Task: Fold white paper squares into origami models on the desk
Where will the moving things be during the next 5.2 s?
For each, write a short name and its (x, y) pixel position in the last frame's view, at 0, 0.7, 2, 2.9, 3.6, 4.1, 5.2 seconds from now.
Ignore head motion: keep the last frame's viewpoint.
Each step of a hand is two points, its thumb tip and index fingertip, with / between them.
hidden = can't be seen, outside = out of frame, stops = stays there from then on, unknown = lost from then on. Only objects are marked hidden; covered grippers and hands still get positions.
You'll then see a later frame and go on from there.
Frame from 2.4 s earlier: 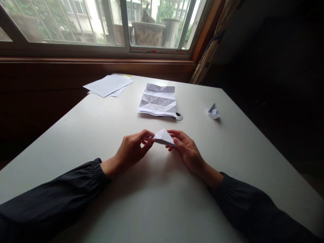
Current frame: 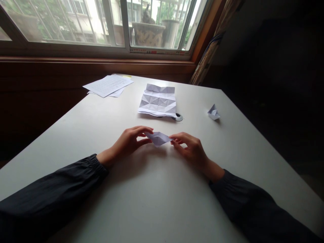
small white origami boat: (158, 138) (209, 114) stops
creased white origami paper: (157, 101) (157, 101) (161, 112) (159, 145) (163, 142) (158, 135) (157, 143)
left hand: (153, 142)/(154, 134) (147, 140)/(150, 140) (139, 130)/(141, 126) (144, 151)/(146, 126) (143, 130)/(142, 124) (147, 135)/(143, 112) (144, 138)/(142, 128)
right hand: (173, 142)/(169, 139) (215, 119)/(216, 114) (180, 136)/(178, 137) (175, 151)/(176, 128) (187, 132)/(190, 123) (169, 143)/(167, 134) (177, 139)/(178, 136)

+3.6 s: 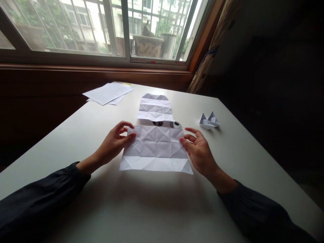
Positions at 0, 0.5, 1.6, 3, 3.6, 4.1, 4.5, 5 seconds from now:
creased white origami paper: (156, 148) (151, 142) (151, 150) (150, 152) (152, 152) (152, 156) (153, 155) (151, 153)
left hand: (136, 136)/(135, 130) (140, 141)/(137, 118) (138, 145)/(136, 134) (144, 152)/(144, 150) (145, 162)/(147, 154) (140, 152)/(145, 144) (141, 155)/(148, 137) (138, 152)/(146, 153)
right hand: (181, 138)/(185, 130) (163, 150)/(161, 141) (172, 146)/(173, 142) (161, 172)/(155, 154) (165, 158)/(159, 153) (165, 156)/(159, 148) (166, 155)/(162, 143) (171, 155)/(161, 151)

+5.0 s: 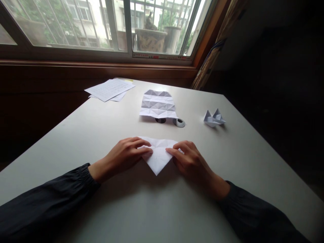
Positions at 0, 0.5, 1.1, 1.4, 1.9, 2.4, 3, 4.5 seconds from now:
creased white origami paper: (157, 153) (157, 145) (155, 141) (159, 143) (158, 149) (157, 151) (159, 152) (160, 156)
left hand: (143, 152)/(152, 153) (142, 146)/(147, 132) (148, 151)/(146, 142) (150, 148)/(148, 141) (144, 147)/(150, 141) (150, 158)/(148, 150) (148, 162)/(159, 161) (149, 151)/(155, 146)
right hand: (177, 155)/(167, 151) (177, 152)/(170, 142) (169, 152)/(168, 147) (172, 142)/(178, 130) (174, 148)/(167, 144) (169, 157)/(159, 142) (173, 159)/(164, 147) (162, 151)/(163, 142)

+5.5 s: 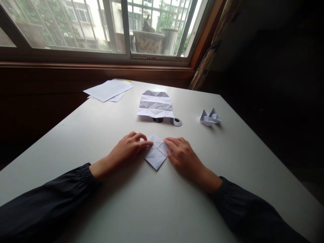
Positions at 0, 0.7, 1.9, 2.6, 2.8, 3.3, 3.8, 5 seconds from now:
left hand: (145, 147)/(153, 144) (142, 155)/(146, 154) (145, 144)/(146, 139) (145, 158)/(149, 156) (146, 157)/(147, 156) (151, 167)/(153, 159) (153, 167)/(153, 143) (144, 153)/(149, 155)
right hand: (169, 150)/(163, 141) (176, 156)/(170, 158) (171, 148)/(169, 145) (173, 156)/(167, 155) (165, 160)/(166, 157) (162, 162)/(157, 148) (165, 159)/(168, 154) (168, 157)/(164, 158)

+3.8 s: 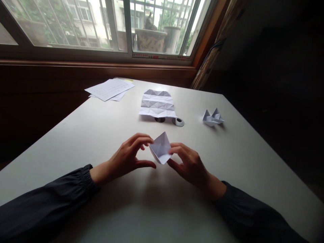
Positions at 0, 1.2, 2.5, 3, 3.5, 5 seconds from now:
creased white origami paper: (161, 148) (158, 151) (160, 152) (157, 153) (158, 156) (158, 150)
left hand: (155, 168)/(154, 143) (145, 154)/(150, 156) (152, 150)/(153, 148) (149, 153)/(153, 153) (151, 158)/(152, 156) (155, 158)/(151, 153)
right hand: (167, 160)/(170, 155) (169, 158)/(165, 159) (171, 152)/(166, 149) (169, 157)/(160, 154) (161, 162)/(158, 154) (163, 160)/(165, 155)

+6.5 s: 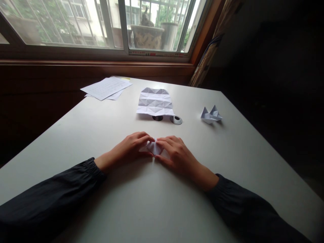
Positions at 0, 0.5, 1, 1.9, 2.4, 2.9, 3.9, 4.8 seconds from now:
creased white origami paper: (154, 147) (156, 143) (159, 143) (156, 141) (156, 142) (157, 145) (221, 124) (222, 126)
left hand: (153, 156)/(155, 143) (154, 147)/(157, 143) (153, 143)/(152, 138) (153, 148)/(141, 143) (155, 143)/(149, 129) (145, 146)/(147, 130) (140, 140)/(143, 141) (140, 130)/(147, 125)
right hand: (157, 157)/(155, 143) (162, 143)/(158, 143) (171, 133)/(166, 136) (170, 136)/(164, 138) (160, 146)/(162, 135) (171, 149)/(168, 138) (234, 132)/(231, 131) (207, 133)/(204, 131)

